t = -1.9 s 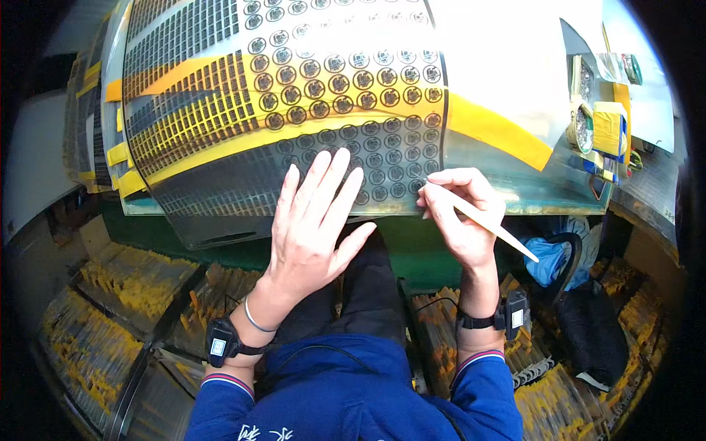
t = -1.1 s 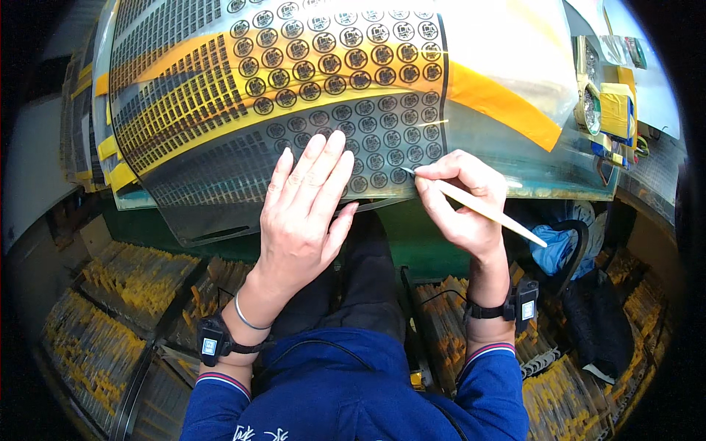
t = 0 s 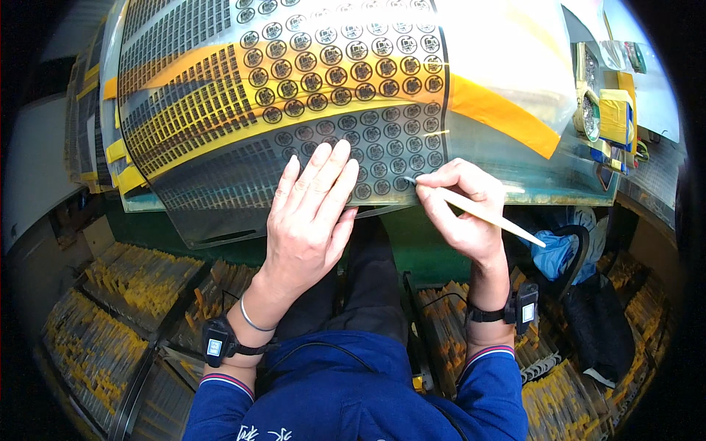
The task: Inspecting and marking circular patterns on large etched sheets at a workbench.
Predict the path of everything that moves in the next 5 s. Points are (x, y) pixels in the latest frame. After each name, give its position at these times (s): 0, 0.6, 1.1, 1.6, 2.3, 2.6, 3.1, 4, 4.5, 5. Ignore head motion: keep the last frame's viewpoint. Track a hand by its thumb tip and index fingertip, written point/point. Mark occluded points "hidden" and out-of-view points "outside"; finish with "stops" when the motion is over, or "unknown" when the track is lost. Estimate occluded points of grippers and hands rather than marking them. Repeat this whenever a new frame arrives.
craft knife with cream handle: (479, 212) (454, 203) (457, 199) (490, 186) (464, 247) (444, 220) (446, 219) (480, 250) (459, 299) (442, 300)
right hand: (426, 188)/(426, 183) (400, 181)/(403, 173) (396, 181)/(400, 178) (426, 174)/(423, 167) (423, 213)/(408, 180) (391, 195)/(394, 188) (387, 196)/(392, 191) (476, 184)/(478, 166) (432, 262)/(421, 265) (418, 243)/(432, 200)

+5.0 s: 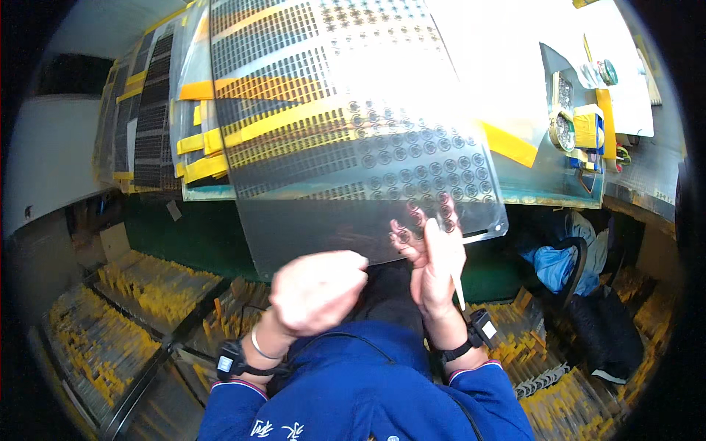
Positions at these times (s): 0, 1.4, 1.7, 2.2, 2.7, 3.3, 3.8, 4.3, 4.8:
transparent film sheet with circle and grid patterns: (342, 110) (278, 76) (236, 95) (257, 92) (278, 87) (269, 91) (349, 95) (364, 94) (320, 149)
craft knife with cream handle: (455, 270) (592, 168) (594, 154) (611, 130) (616, 137) (613, 137) (610, 123) (605, 149) (573, 158)
left hand: (350, 279)/(357, 275) (122, 268)/(124, 250) (121, 293)/(124, 274) (80, 289)/(103, 280) (70, 298)/(104, 287) (72, 325)/(101, 307) (66, 308)/(93, 304) (79, 358)/(83, 340) (83, 328)/(85, 310)
right hand: (435, 223)/(442, 198) (576, 126)/(573, 111) (575, 108)/(569, 90) (595, 89)/(588, 73) (604, 99)/(600, 86) (599, 94)/(596, 81) (601, 89)/(597, 75) (584, 101)/(577, 86) (555, 72)/(543, 56)

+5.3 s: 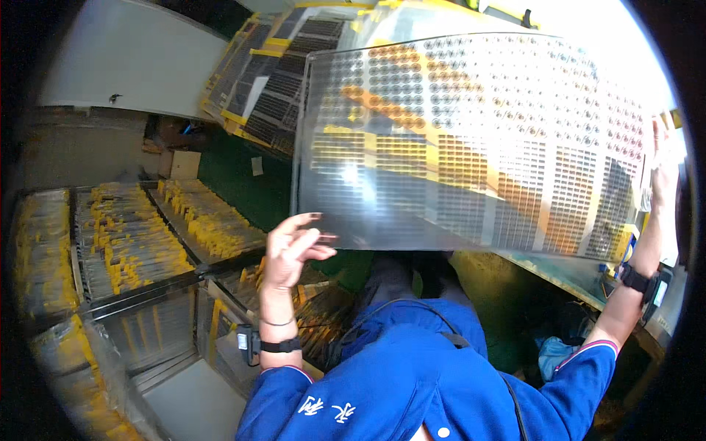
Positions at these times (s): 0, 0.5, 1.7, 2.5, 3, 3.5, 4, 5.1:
transparent film sheet with circle and grid patterns: (480, 149) (483, 153) (494, 157) (489, 155) (489, 155) (489, 155) (489, 155) (545, 128)
craft knife with cream handle: (552, 223) (484, 203) (532, 289) (454, 207) (452, 208) (451, 206) (451, 201) (586, 286)
left hand: (315, 231)/(317, 215) (414, 239)/(419, 230) (400, 195)/(413, 210) (410, 199)/(421, 184) (408, 198)/(420, 185) unknown
right hand: (653, 141)/(648, 129) (509, 229)/(486, 211) (544, 291)/(536, 280) (446, 216)/(449, 214) (444, 216)/(447, 214) (442, 214)/(444, 211) (446, 216)/(447, 214) (568, 270)/(576, 266)

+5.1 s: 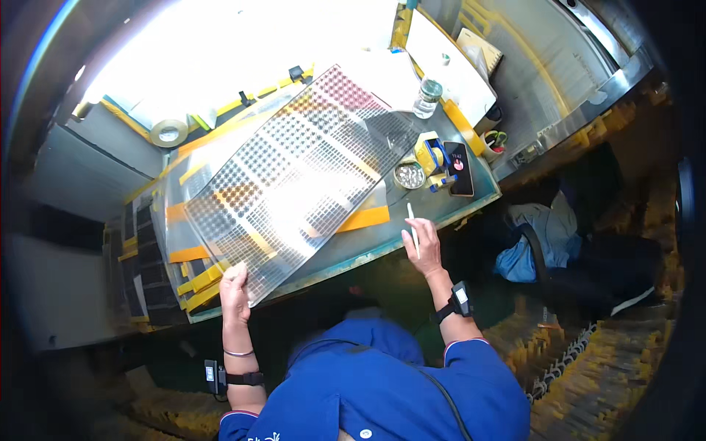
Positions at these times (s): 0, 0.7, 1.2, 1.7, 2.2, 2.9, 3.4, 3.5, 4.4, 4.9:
transparent film sheet with circle and grid patterns: (298, 171) (236, 158) (115, 286) (152, 279) (173, 271) hidden hidden hidden hidden hidden
craft knife with cream handle: (414, 229) (395, 203) stops
stack of dark patterned film sheets: (154, 265) (154, 265) (154, 265) (154, 265) (154, 265) (152, 267) (107, 311) (105, 323) (207, 217) (223, 190)
left hand: (245, 268)/(245, 263) (184, 265)/(184, 253) (155, 373)/(153, 369) (175, 339)/(176, 337) (196, 325)/(205, 324) (171, 316)/(176, 313) (129, 378)/(129, 371) (134, 402)/(133, 395) (132, 283)/(128, 288) (154, 262)/(154, 261)
right hand: (410, 230)/(412, 221) (421, 218)/(417, 206) (372, 202)/(369, 193) (278, 223)/(274, 208) (263, 261)/(260, 247) (258, 284)/(254, 276) (148, 285)/(156, 291) (143, 269)/(150, 285) (379, 266)/(378, 253) (387, 189)/(392, 172)

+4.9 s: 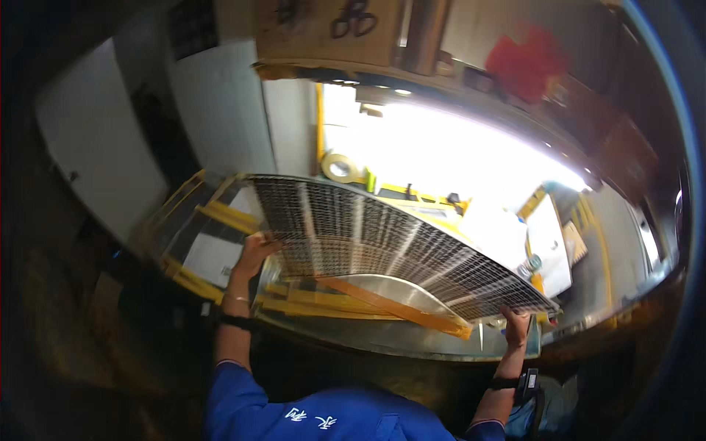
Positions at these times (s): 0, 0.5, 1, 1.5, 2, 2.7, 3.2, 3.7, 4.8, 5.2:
stack of dark patterned film sheets: (392, 245) (399, 234) (407, 257) (430, 290) (367, 309) (356, 282) (487, 316) (533, 307) (520, 325) (495, 331)
clear plastic sleeve with orange edges: (403, 287) (403, 287) (403, 287) (403, 287) (403, 287) (403, 287) (403, 287) (420, 266) (418, 280) (416, 286)
left hand: (277, 244)/(275, 243) (287, 236)/(285, 235) (298, 226)/(292, 217) (357, 334)/(345, 332) (309, 348)/(310, 340) (375, 371)/(374, 337) (394, 326)/(404, 307) (403, 313)/(414, 307) (389, 340)/(381, 333) (395, 303)/(386, 301)
right hand: (502, 308)/(509, 299) (505, 294)/(510, 287) (501, 313)/(501, 310) (453, 348)/(453, 345) (445, 380)/(431, 368) (367, 316)/(383, 328) (489, 401)/(491, 400) (521, 399)/(523, 398) (506, 405)/(509, 399) (505, 406)/(506, 398)

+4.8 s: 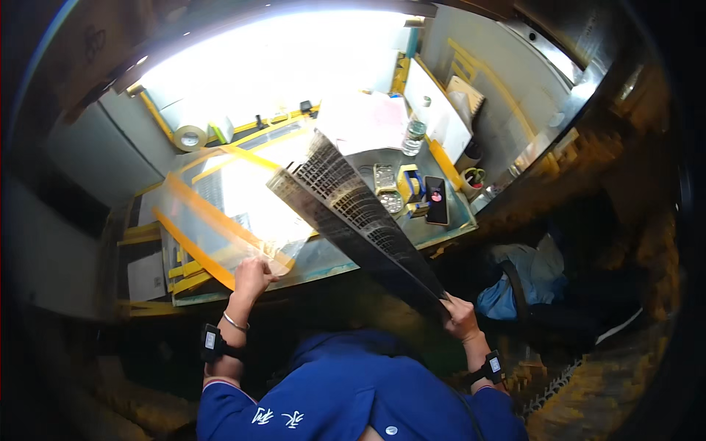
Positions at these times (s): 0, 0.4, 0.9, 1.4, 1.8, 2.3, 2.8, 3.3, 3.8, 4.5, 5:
stack of dark patterned film sheets: (359, 220) (331, 237) (315, 263) (243, 236) (203, 252) (246, 239) (187, 227) (203, 216) (206, 198) (175, 218) (175, 218)
clear plastic sleeve with orange edges: (234, 215) (227, 221) (219, 212) (190, 215) (175, 228) (181, 232) (194, 221) (207, 218) (208, 201) (182, 222) (182, 222)
pink paper form: (364, 119) (364, 119) (364, 119) (364, 119) (364, 119) (364, 119) (364, 119) (364, 119) (363, 112) (255, 246) (262, 241)
left hand: (277, 278)/(267, 273) (253, 242)/(247, 242) (223, 217)/(222, 214) (258, 243)/(258, 231) (254, 237)/(251, 224) (264, 244)/(263, 234) (274, 268)/(272, 265) (257, 280)/(256, 277) (262, 285)/(261, 279) (232, 267)/(234, 264) (212, 252)/(214, 237)
right hand: (444, 310)/(441, 302) (442, 310)/(436, 303) (436, 311)/(425, 304) (336, 264)/(344, 262) (292, 255)/(288, 238) (361, 289)/(359, 289) (291, 266)/(290, 274) (334, 150)/(335, 147) (359, 126)/(355, 127) (278, 287)/(273, 285) (336, 285)/(331, 278)

